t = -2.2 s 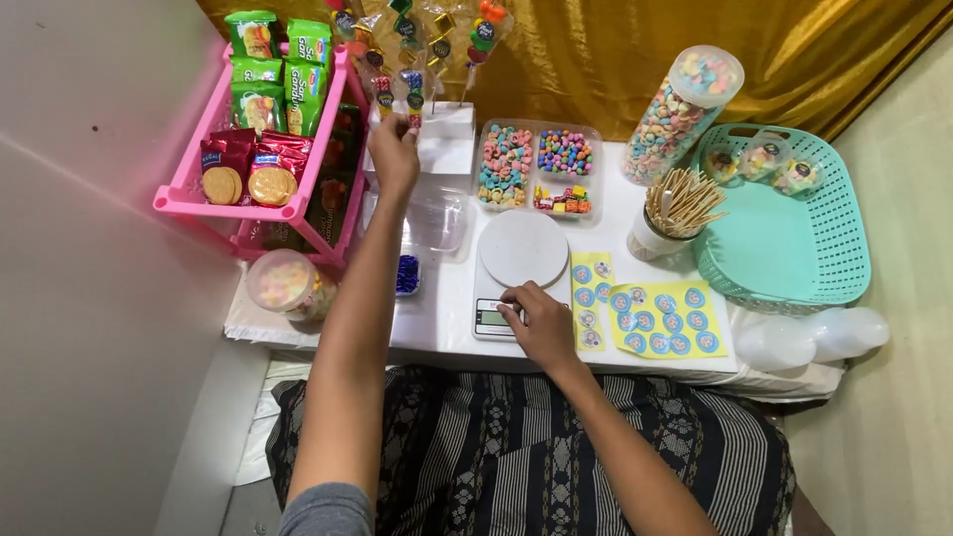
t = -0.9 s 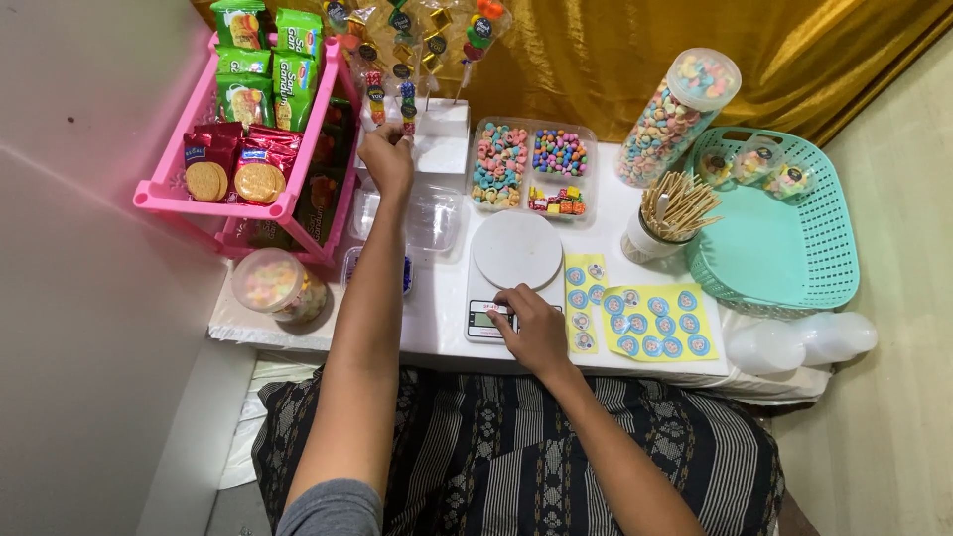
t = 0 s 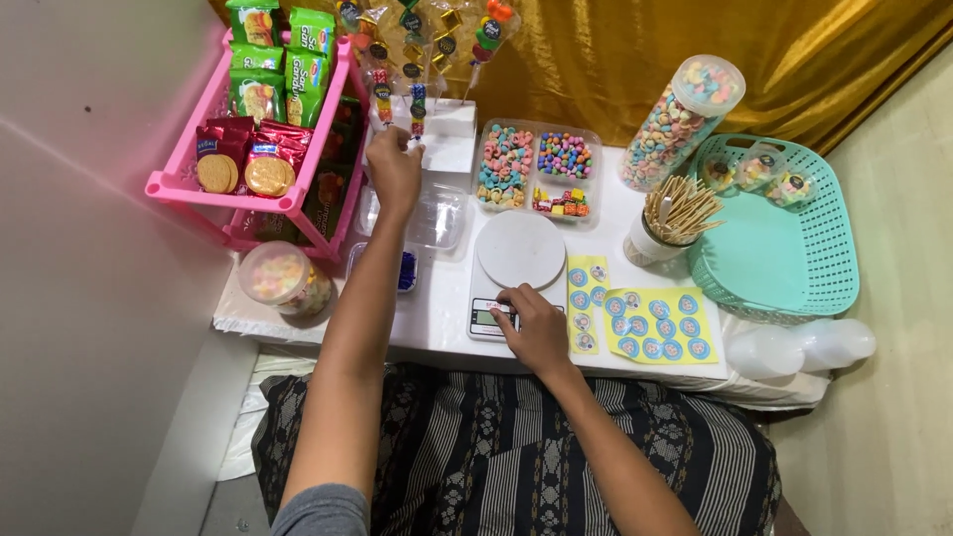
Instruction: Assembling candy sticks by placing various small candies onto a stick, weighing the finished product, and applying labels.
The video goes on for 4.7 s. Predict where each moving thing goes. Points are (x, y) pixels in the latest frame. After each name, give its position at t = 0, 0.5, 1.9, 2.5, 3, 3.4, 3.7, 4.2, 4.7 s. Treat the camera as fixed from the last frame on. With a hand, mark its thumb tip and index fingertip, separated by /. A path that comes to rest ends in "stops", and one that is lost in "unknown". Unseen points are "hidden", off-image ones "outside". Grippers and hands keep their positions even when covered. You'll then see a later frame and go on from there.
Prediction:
wooden skewer: hidden hidden hidden hidden hidden (664, 232) (657, 237) (720, 252) (629, 259)
left hand: (423, 151)/(410, 141) (417, 152)/(411, 150) (506, 326)/(488, 290) (499, 325)/(483, 291) (497, 325)/(482, 292) (498, 326)/(483, 292) (497, 326)/(484, 292) (496, 326)/(481, 292) (500, 306)/(495, 280)
right hand: (492, 310)/(498, 302) (493, 310)/(500, 302) (508, 308)/(498, 305) (674, 264)/(680, 241) (672, 262)/(676, 234) (664, 239)/(669, 237) (655, 246)/(665, 236) (751, 247)/(765, 246) (668, 253)/(671, 259)

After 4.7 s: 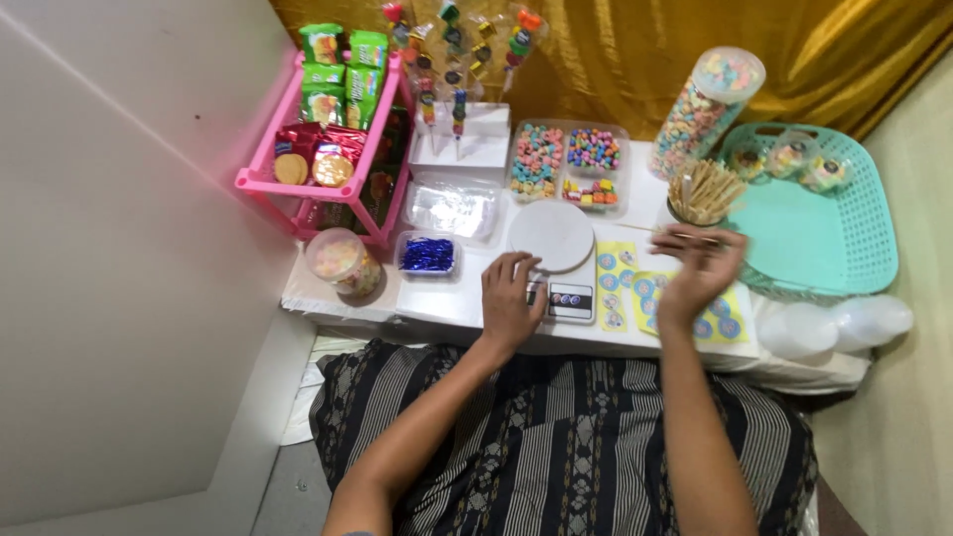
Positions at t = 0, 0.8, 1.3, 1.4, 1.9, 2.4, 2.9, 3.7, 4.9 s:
wooden skewer: (667, 234) (623, 256) (628, 254) (632, 254) (589, 268) (568, 277) (559, 279) (561, 280) (589, 295)
red cube candy: hidden hidden hidden hidden (544, 263) (537, 244) (534, 241) (538, 245) (586, 280)
left hand: (545, 284)/(540, 260) (586, 181)/(585, 186) (591, 186)/(589, 179) (591, 185)/(589, 179) (548, 262)/(546, 253) (534, 252)/(533, 240) (533, 250)/(529, 236) (538, 254)/(533, 241) (585, 287)/(580, 275)
right hand: (704, 227)/(707, 233) (641, 257)/(650, 248) (648, 254)/(655, 249) (650, 251)/(657, 250) (607, 278)/(609, 276) (584, 293)/(581, 296) (578, 296)/(574, 299) (576, 297)/(573, 299) (594, 283)/(583, 280)

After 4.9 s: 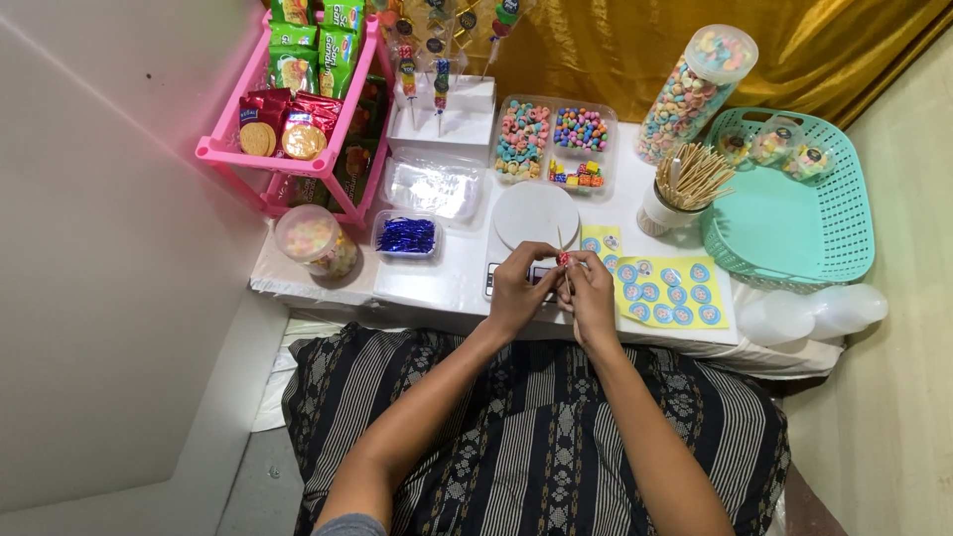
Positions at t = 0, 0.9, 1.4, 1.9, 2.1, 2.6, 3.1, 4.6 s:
left hand: (564, 266)/(559, 253) (561, 269)/(557, 248) (569, 181)/(573, 172) (570, 171)/(573, 173) (571, 175)/(574, 173) (574, 173)/(575, 168) (561, 162)/(563, 161) (581, 179)/(581, 173)

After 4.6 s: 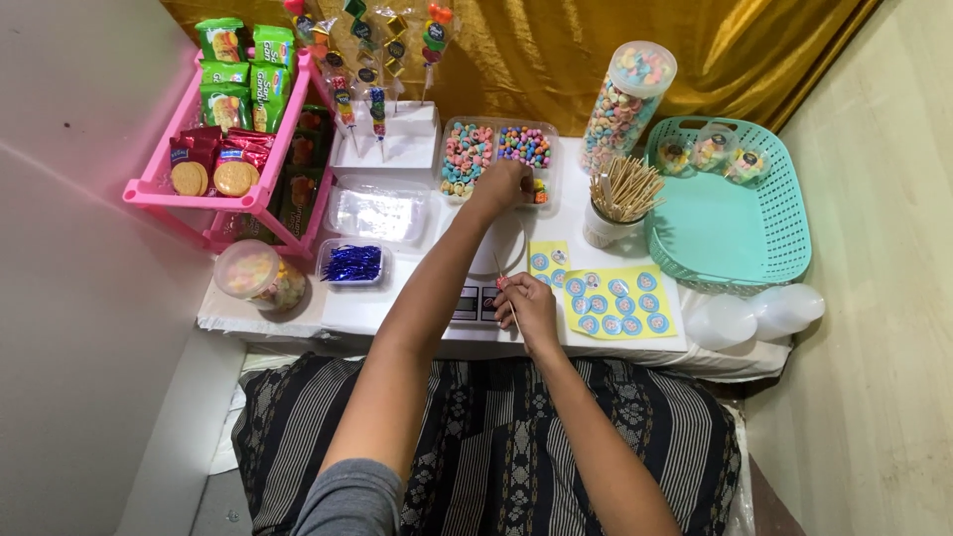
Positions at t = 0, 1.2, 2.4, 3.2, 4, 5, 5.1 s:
red cube candy: (502, 281) (502, 284) (486, 297) (486, 295) (496, 289) stops
orange cube candy: hidden (484, 239) (469, 257) (473, 260) (493, 278) stops
left hand: (527, 198)/(527, 192) (481, 235)/(488, 231) (463, 256)/(475, 245) (468, 258)/(475, 249) (486, 275)/(495, 265) (496, 281)/(492, 277) (498, 280)/(494, 277)
right hand: (504, 285)/(499, 288) (503, 285)/(498, 291) (488, 296)/(484, 302) (489, 294)/(485, 299) (496, 287)/(493, 292) (510, 279)/(500, 287) (509, 281)/(501, 288)

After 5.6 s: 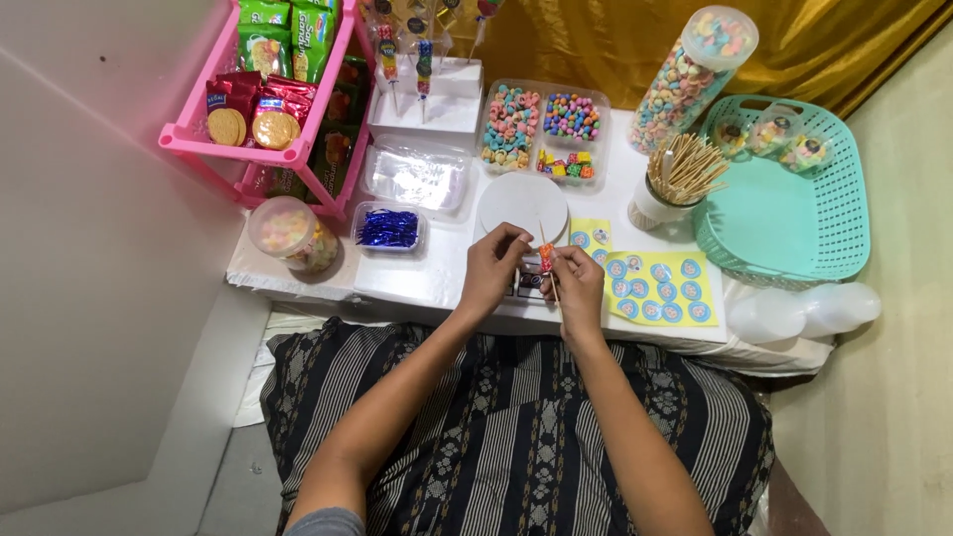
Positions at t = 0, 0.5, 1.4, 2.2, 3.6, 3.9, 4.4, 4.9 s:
wooden skewer: (551, 274) (557, 272) (550, 267) (531, 284) (530, 291) (533, 290) (540, 290) (550, 291)
red cube candy: (546, 265) (556, 258) (549, 258) (528, 274) (526, 278) (528, 275) (533, 274) (544, 273)
orange cube candy: (546, 253) (557, 246) (551, 246) (527, 262) (523, 264) (526, 263) (530, 261) (543, 259)
yellow cube candy: hidden hidden hidden (517, 221) (515, 228) (519, 229) (524, 232) (539, 242)
left hand: (527, 237)/(532, 240) (559, 163)/(557, 160) (563, 152)/(563, 151) (511, 221)/(517, 211) (511, 224)/(515, 222) (517, 228)/(520, 220) (521, 233)/(517, 226) (537, 246)/(534, 237)
right hand: (554, 254)/(547, 258) (565, 251)/(557, 252) (559, 251)/(553, 252) (533, 265)/(527, 266) (529, 264)/(523, 269) (533, 263)/(527, 266) (537, 262)/(531, 265) (549, 259)/(542, 262)

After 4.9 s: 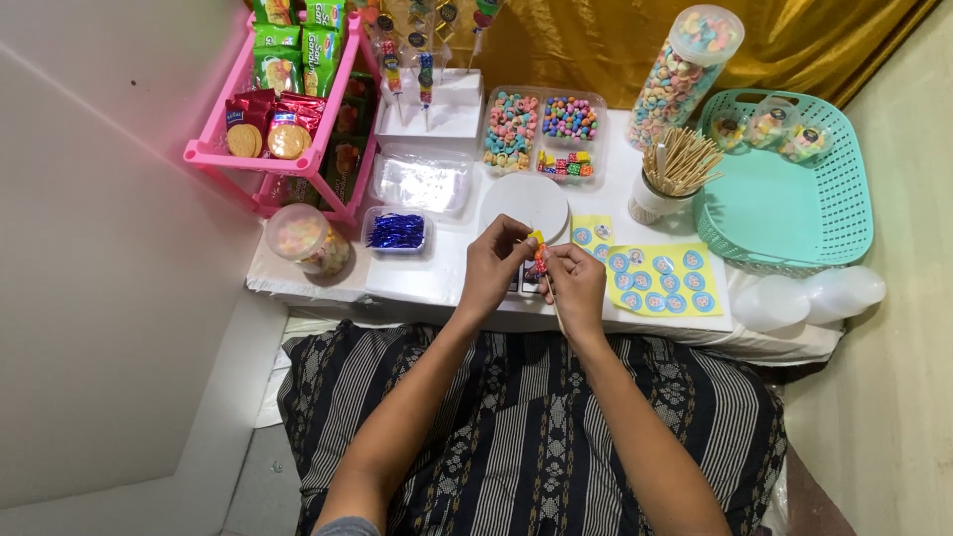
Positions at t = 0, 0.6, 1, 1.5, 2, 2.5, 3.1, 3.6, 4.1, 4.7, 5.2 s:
left hand: (533, 242)/(531, 234) (533, 248)/(529, 235) (522, 239)/(516, 229) (527, 242)/(521, 231) (530, 245)/(525, 235) (534, 248)/(530, 237) (535, 250)/(533, 236) (539, 253)/(540, 240) (536, 199)/(538, 195) (546, 155)/(550, 149) (574, 171)/(567, 163)

